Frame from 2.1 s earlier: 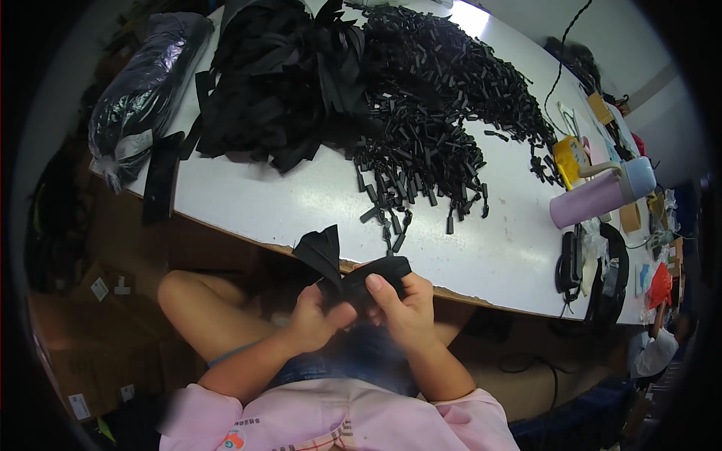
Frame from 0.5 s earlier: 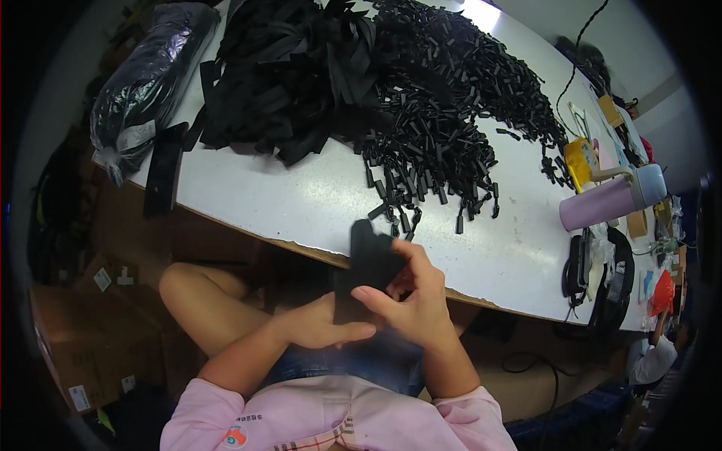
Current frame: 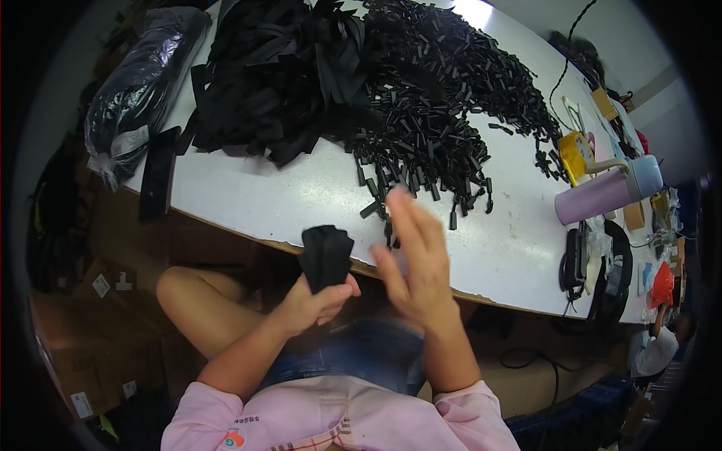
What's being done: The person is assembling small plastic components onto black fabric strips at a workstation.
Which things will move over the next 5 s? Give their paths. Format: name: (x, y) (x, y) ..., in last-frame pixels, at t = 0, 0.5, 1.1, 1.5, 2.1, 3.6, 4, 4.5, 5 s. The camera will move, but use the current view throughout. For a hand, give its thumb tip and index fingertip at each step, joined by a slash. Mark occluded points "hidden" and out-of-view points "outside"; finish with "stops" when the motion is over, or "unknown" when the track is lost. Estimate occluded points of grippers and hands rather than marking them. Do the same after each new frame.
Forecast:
bunch of black fabric zipper strips: (326, 259) (354, 279) (327, 281) (322, 325) (317, 261) (307, 268) (312, 272) (316, 282) (322, 285)
black zipper slider with pull tab: hidden (394, 242) (394, 242) (394, 242) hidden (370, 267) (371, 269) (369, 284) (370, 287)
left hand: (350, 288)/(354, 293) (372, 307)/(364, 315) (363, 304)/(364, 298) (365, 307)/(364, 294) (367, 301)/(352, 289) (357, 292)/(357, 275) (362, 295)/(367, 280) (360, 296)/(366, 276) (363, 290)/(358, 283)
right hand: (379, 246)/(389, 206) (377, 281)/(381, 254) (378, 298)/(377, 297) (370, 298)/(369, 297) (407, 228)/(410, 220) (374, 287)/(376, 285) (375, 290)/(378, 290) (371, 294)/(372, 292) (369, 292)/(375, 283)

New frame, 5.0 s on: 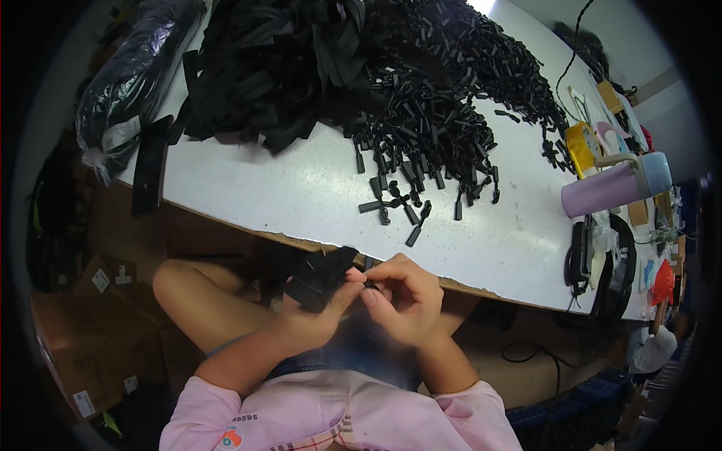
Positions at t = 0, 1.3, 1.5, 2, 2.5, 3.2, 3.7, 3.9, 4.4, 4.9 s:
bunch of black fabric zipper strips: (319, 280) (312, 310) (300, 256) (311, 254) (303, 256) (306, 251) (303, 257) (302, 259) (307, 269) (309, 269)
black zipper slider with pull tab: (376, 205) (376, 205) (376, 205) (357, 231) (356, 239) (361, 274) (358, 269) (360, 263) (367, 277) hidden
left hand: (362, 284)/(358, 277) (359, 293)/(357, 279) (341, 274)/(346, 263) (354, 271)/(350, 260) (355, 275)/(352, 258) (353, 283)/(353, 264) (351, 280)/(353, 262) (350, 276)/(354, 258) (357, 287)/(361, 268) (352, 287)/(352, 276)
right hand: (369, 287)/(375, 277) (372, 285)/(367, 284) (368, 266)/(372, 245) (385, 249)/(385, 238) (372, 273)/(373, 262) (368, 281)/(369, 281) (364, 277)/(366, 274) (361, 277)/(366, 274) (371, 283)/(365, 286) (360, 300)/(365, 289)

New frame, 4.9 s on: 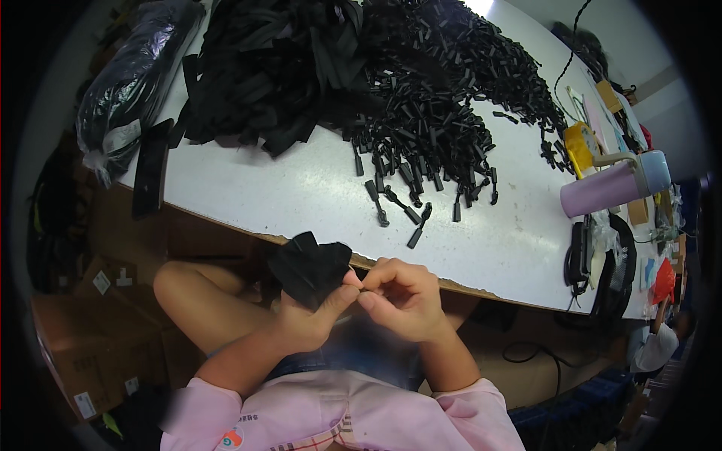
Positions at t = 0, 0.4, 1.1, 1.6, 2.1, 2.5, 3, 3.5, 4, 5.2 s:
bunch of black fabric zipper strips: (310, 271) (332, 250) (344, 265) (317, 259) (315, 259) (305, 264) (313, 257) (315, 264) (299, 261) (306, 250)
black zipper slider with pull tab: (376, 201) (376, 201) (376, 201) (376, 201) (376, 201) (376, 201) (359, 235) (358, 241) (365, 258) (364, 275)
left hand: (353, 288)/(353, 277) (354, 277)/(360, 268) (362, 300)/(368, 290) (357, 285)/(357, 279) (354, 286)/(354, 276) (346, 282)/(353, 273) (356, 275)/(355, 265) (358, 280)/(357, 270) (352, 277)/(352, 258) (352, 279)/(354, 269)
right hand: (360, 301)/(366, 290) (349, 287)/(348, 266) (363, 294)/(372, 288) (372, 284)/(386, 268) (371, 283)/(370, 283) (369, 277)/(370, 261) (375, 276)/(379, 257) (373, 278)/(377, 266) (363, 279)/(368, 269) (362, 290)/(368, 278)

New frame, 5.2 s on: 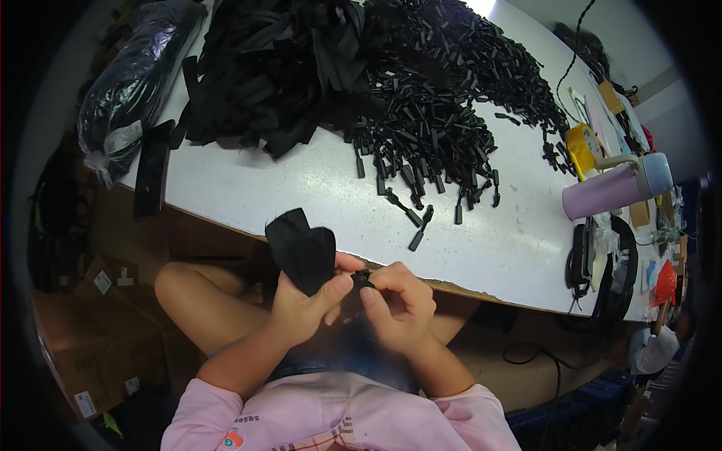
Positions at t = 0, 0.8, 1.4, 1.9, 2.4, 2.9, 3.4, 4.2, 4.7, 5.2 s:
bunch of black fabric zipper strips: (303, 253) (301, 265) (318, 320) (316, 257) (322, 267) (310, 263) (305, 262) (310, 268) (313, 273) (320, 285)
black zipper slider with pull tab: (421, 230) (421, 230) (421, 230) (399, 267) (373, 291) (369, 270) (365, 285) (367, 286) (367, 283) (369, 289)
left hand: (350, 281)/(353, 272) (336, 282)/(340, 251) (366, 308)/(368, 304) (356, 280)/(357, 272) (361, 298)/(359, 283) (356, 287)/(358, 268) (356, 292)/(358, 273) (357, 293)/(363, 277) (358, 289)/(364, 272) (371, 312)/(370, 293)
right hand: (361, 293)/(366, 280) (359, 293)/(362, 280) (371, 290)/(373, 292) (410, 263)/(407, 253) (383, 289)/(378, 280) (374, 276)/(381, 264) (372, 289)/(372, 287) (371, 286)/(378, 291) (367, 286)/(374, 287) (377, 308)/(376, 308)

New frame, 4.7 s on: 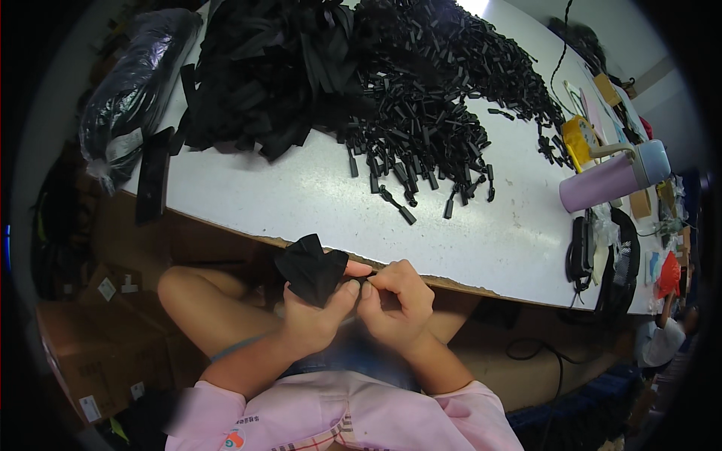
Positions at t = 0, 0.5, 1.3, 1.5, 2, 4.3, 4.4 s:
bunch of black fabric zipper strips: (311, 271) (318, 282) (315, 285) (320, 296) (336, 282) (305, 270) (323, 267)
black zipper slider with pull tab: (363, 278) (365, 284) (369, 294) (373, 308) hidden hidden hidden
left hand: (356, 285)/(361, 268) (368, 307)/(367, 288) (363, 319)/(362, 300) (366, 319)/(363, 299) (369, 300)/(370, 287) (337, 274)/(343, 285) (347, 277)/(350, 285)
right hand: (364, 282)/(371, 283) (375, 304)/(374, 304) (378, 310)/(377, 303) (381, 312)/(383, 302) (380, 297)/(387, 288) (407, 234)/(422, 194) (432, 203)/(446, 160)

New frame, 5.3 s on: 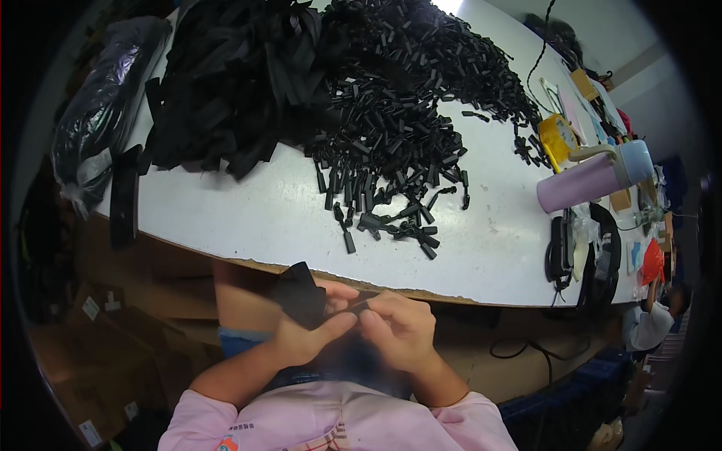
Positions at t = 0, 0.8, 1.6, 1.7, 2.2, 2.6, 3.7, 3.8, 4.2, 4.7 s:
bunch of black fabric zipper strips: (300, 295) (301, 276) (308, 286) (311, 286) (323, 287) (296, 286) (292, 301) (289, 290) (282, 269) (299, 287)
black zipper slider with pull tab: (384, 227) (385, 228) (341, 282) (342, 281) (348, 277) (345, 277) (348, 282) (348, 300) hidden hidden
left hand: (349, 312)/(349, 298) (339, 294)/(340, 288) (349, 304)/(346, 293) (347, 302)/(343, 294) (349, 308)/(349, 298) (343, 299)/(341, 276) (337, 311)/(343, 294) (339, 310)/(343, 300) (318, 282)/(323, 287) (339, 312)/(334, 294)
right hand: (361, 313)/(362, 308) (410, 241)/(408, 228) (361, 297)/(364, 285) (359, 298)/(365, 288) (349, 302)/(359, 299) (352, 295)/(362, 286) (349, 307)/(348, 304) (350, 307)/(352, 301) (333, 318)/(337, 304) (349, 311)/(351, 305)

